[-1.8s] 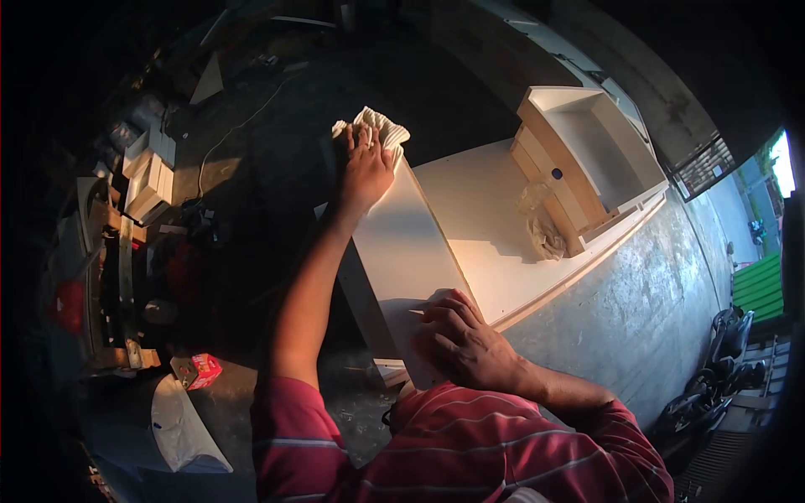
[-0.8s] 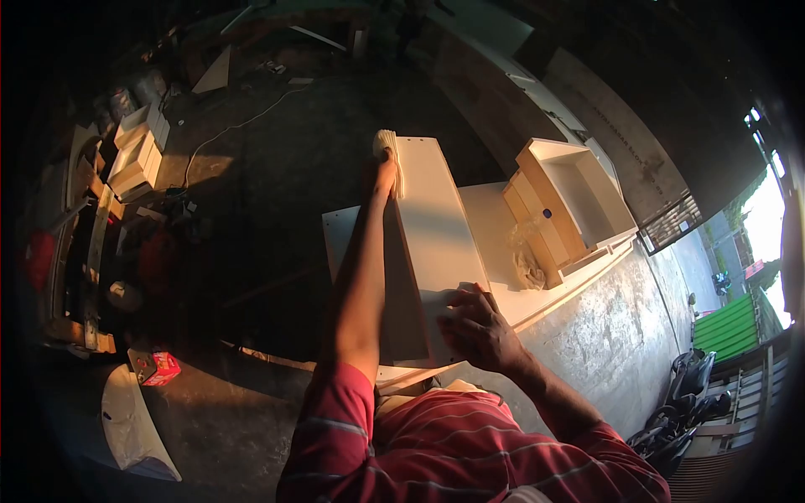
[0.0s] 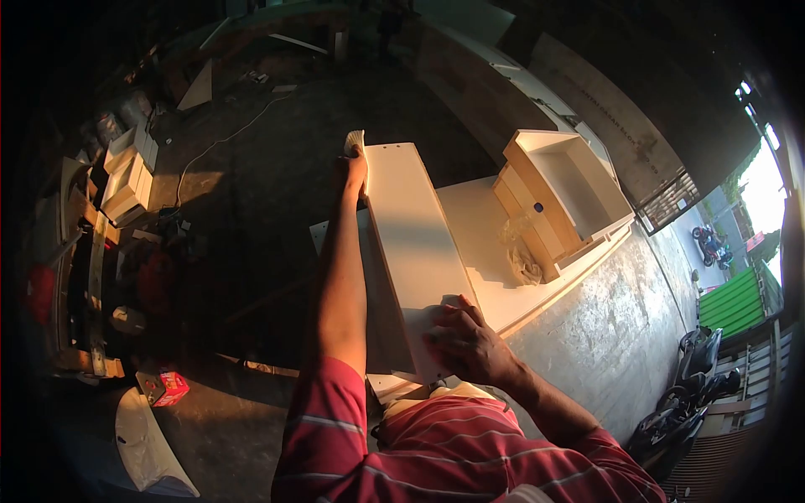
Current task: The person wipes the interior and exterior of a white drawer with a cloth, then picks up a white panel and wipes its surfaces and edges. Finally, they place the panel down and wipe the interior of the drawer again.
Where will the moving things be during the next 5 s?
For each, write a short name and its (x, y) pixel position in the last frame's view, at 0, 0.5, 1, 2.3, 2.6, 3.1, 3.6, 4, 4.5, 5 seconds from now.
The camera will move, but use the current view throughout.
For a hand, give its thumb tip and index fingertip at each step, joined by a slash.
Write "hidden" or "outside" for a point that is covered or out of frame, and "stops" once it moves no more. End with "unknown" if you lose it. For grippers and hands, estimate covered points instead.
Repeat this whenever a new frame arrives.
white striped cloth: (356, 146) (370, 195) (356, 157) (389, 215) (359, 141) (393, 224) (408, 325) (354, 200) (434, 324) (415, 191)
white wooden drawer: (409, 258) (409, 258) (405, 258) (410, 264) (409, 260) (418, 262) (426, 262) (429, 267) (482, 260) (411, 275)
left hand: (358, 141)/(346, 155) (372, 197)/(371, 205) (362, 156)/(356, 172) (387, 230)/(365, 215) (360, 145)/(354, 149) (392, 239)/(391, 238) (417, 351)/(391, 320) (368, 209)/(337, 212) (465, 366)/(456, 335) (427, 193)/(413, 167)
right hand: (441, 355)/(428, 335) (443, 355)/(430, 335) (442, 354)/(428, 334) (441, 356)/(429, 336) (439, 353)/(428, 333) (438, 352)/(427, 331) (472, 323)/(463, 316) (462, 343)/(463, 320) (517, 331)/(519, 323) (530, 335)/(533, 329)

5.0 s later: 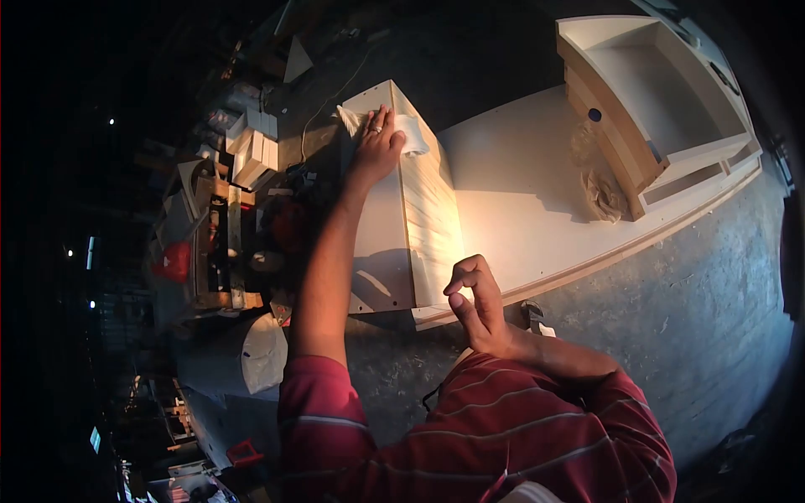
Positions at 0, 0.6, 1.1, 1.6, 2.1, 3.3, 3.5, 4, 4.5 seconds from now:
white striped cloth: (392, 130) (364, 142) (388, 87) (369, 105) (362, 225) (429, 238) (477, 235) (519, 198) (545, 201)
white wooden drawer: (401, 211) (386, 216) (393, 207) (391, 211) (393, 196) (434, 206) (452, 210) (455, 202) (470, 195)
left hand: (400, 129)/(390, 107) (344, 152)/(334, 119) (352, 263)/(350, 255) (344, 278)/(342, 276) (341, 298)/(342, 285) (457, 301)/(445, 281) (474, 294)/(454, 282) (470, 288)/(449, 276) (486, 280)/(469, 271)
right hand: (450, 295)/(451, 287) (408, 210)/(413, 187) (353, 131)/(349, 111) (358, 154)/(345, 137) (372, 279)/(349, 261) (450, 303)/(449, 280) (491, 295)/(493, 274) (542, 261)/(535, 242) (562, 249)/(553, 234)

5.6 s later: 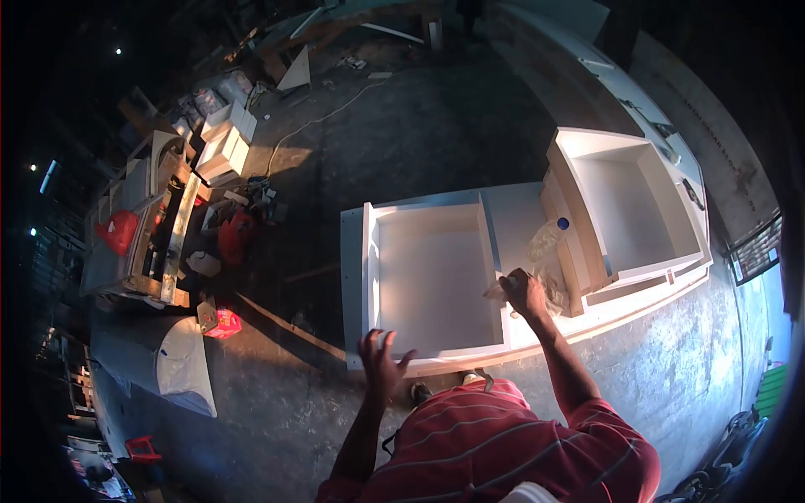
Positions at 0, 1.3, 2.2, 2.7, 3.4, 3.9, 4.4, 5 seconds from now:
white striped cloth: (499, 290) (391, 270) (469, 278) (349, 343) (354, 341) (392, 200) (379, 270) (379, 296)
white wooden drawer: (430, 278) (393, 268) (402, 267) (408, 257) (398, 277) (397, 267) (398, 264) (399, 273)
left hand: (409, 346)/(391, 332) (396, 337)/(334, 335) (419, 359)/(365, 359) (422, 368)/(341, 359) (423, 367)/(337, 348) (420, 361)/(342, 349) stops
right hand: (502, 277)/(510, 278) (370, 246)/(375, 252) (467, 245)/(451, 260) (378, 359)/(356, 329) (367, 337)/(336, 332) (389, 198)/(370, 180) (394, 252)/(369, 239) (381, 284)/(365, 267)

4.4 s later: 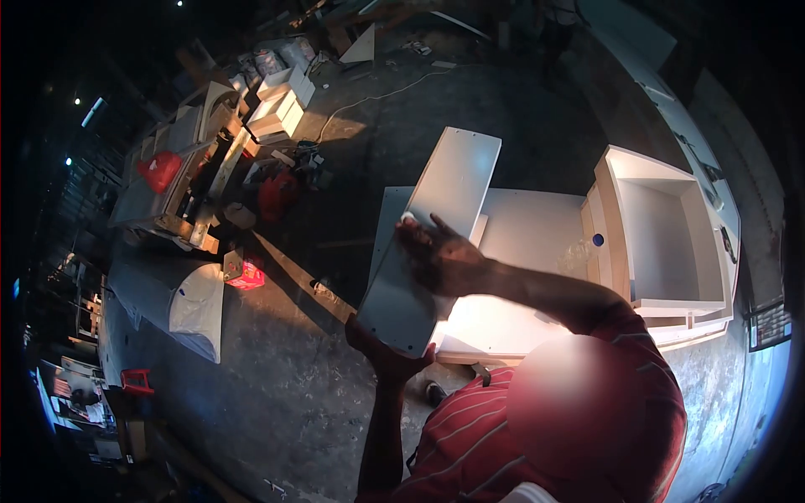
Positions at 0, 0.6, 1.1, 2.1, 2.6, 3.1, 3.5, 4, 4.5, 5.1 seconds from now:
white striped cloth: (414, 245) (409, 269) (414, 270) (414, 267) (476, 192) (471, 159) (536, 95) (492, 190) (502, 174) (497, 188)
white wooden drawer: (434, 241) (433, 249) (432, 248) (426, 256) (430, 251) (430, 245) (434, 239) (436, 241) (440, 232) (437, 235)
left hand: (434, 340)/(360, 314) (437, 339)/(361, 316) (439, 338)/(362, 317) (436, 334)/(349, 321) (441, 338)/(355, 327) (438, 343)/(359, 327) (438, 344)/(358, 327) (468, 332)/(428, 273) (453, 313)/(440, 263) (452, 314)/(441, 262)
right hand: (432, 232)/(410, 214) (414, 258)/(402, 238) (411, 254)/(392, 230) (413, 262)/(394, 249) (467, 189)/(460, 169) (473, 169)/(467, 148) (550, 75)/(549, 78) (483, 170)/(481, 168) (487, 159)/(484, 159) (481, 157)/(482, 156)

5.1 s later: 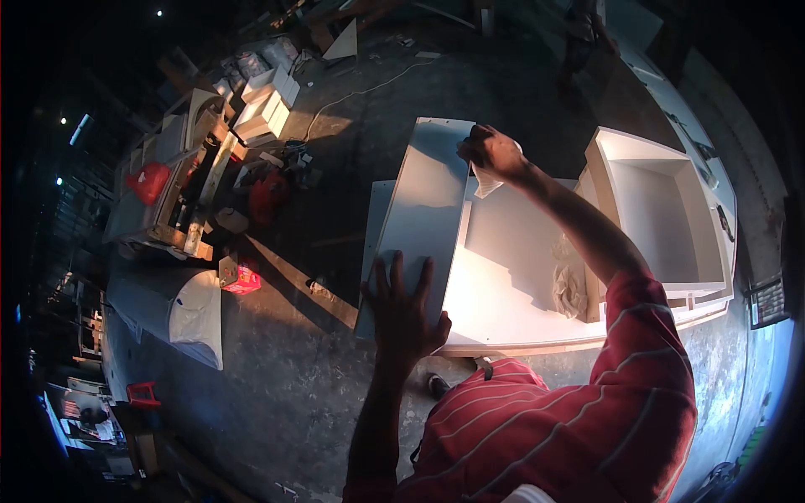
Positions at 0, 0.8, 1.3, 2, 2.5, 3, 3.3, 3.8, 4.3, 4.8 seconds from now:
white striped cloth: (484, 176) (441, 133) (435, 138) (419, 139) (426, 142) (430, 148) (409, 206) (470, 111) (414, 162) (448, 129)
right hand: (465, 146)/(467, 144) (459, 123)/(467, 107) (441, 135)/(438, 125) (428, 145)/(433, 113) (430, 162)/(432, 133) (437, 170)/(442, 135) (420, 242)/(415, 206) (472, 110)/(469, 115) (413, 182)/(407, 154) (441, 110)/(428, 109)

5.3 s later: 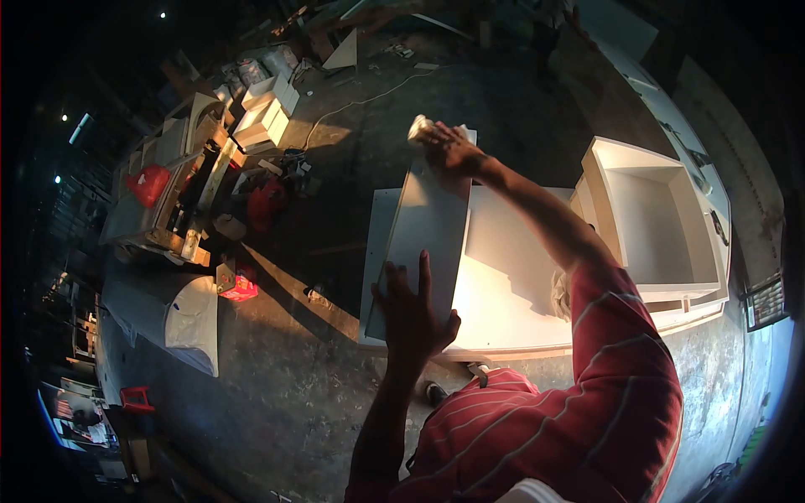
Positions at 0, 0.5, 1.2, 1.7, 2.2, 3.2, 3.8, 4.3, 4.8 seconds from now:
white striped cloth: (424, 135) (456, 125) (417, 218) (426, 216) (415, 257) (411, 278) (425, 208) (463, 109) (448, 129)
left hand: (452, 308)/(422, 250) (450, 309)/(422, 252) (454, 303)/(425, 249) (462, 302)/(421, 251) (451, 345)/(366, 314) (457, 336)/(378, 323) (453, 341)/(379, 324) stops
right hand: (425, 168)/(414, 144) (435, 146)/(438, 123) (420, 259)/(401, 231) (419, 264)/(411, 228) (411, 299)/(395, 265) (423, 309)/(396, 290) (429, 235)/(410, 215) (453, 102)/(453, 105) (439, 156)/(443, 127)

